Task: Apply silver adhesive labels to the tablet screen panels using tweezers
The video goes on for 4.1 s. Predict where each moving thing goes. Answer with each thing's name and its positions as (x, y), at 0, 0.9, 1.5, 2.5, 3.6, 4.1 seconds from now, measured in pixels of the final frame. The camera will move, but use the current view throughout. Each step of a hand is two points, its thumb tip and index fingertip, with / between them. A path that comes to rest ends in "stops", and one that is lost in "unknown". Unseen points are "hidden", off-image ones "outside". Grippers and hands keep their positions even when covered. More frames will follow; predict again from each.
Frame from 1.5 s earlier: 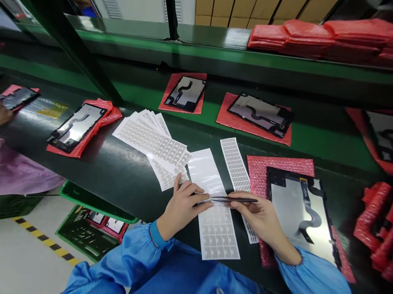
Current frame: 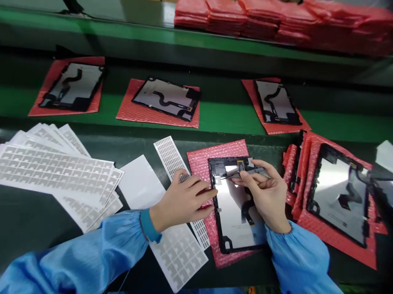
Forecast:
black tweezers: (247, 178) (242, 176) (242, 176) (215, 225) (206, 225) (239, 175)
narrow sheet of thin silver labels: (181, 193) (181, 193) (181, 193) (164, 177) (163, 180) (164, 182)
left hand: (215, 204)/(216, 192) (213, 202)/(215, 193) (218, 212)/(218, 183) (185, 230)/(182, 222) (184, 230)/(180, 226) (217, 206)/(216, 195)
right hand: (240, 172)/(250, 163) (239, 175)/(250, 170) (237, 175)/(248, 169) (202, 231)/(200, 223) (195, 231)/(193, 225) (227, 177)/(231, 173)

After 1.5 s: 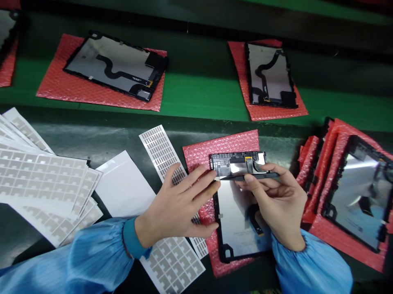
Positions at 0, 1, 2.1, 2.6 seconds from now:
black tweezers: (250, 176) (215, 243) (204, 240) (249, 178)
narrow sheet of thin silver labels: (173, 191) (153, 178) (152, 181) (153, 184)
left hand: (218, 221)/(220, 185) (179, 242)/(175, 232) (177, 241)/(173, 237) (217, 215)/(217, 199)
right hand: (245, 177)/(259, 168) (199, 246)/(197, 239) (190, 246)/(188, 240) (233, 180)/(237, 173)

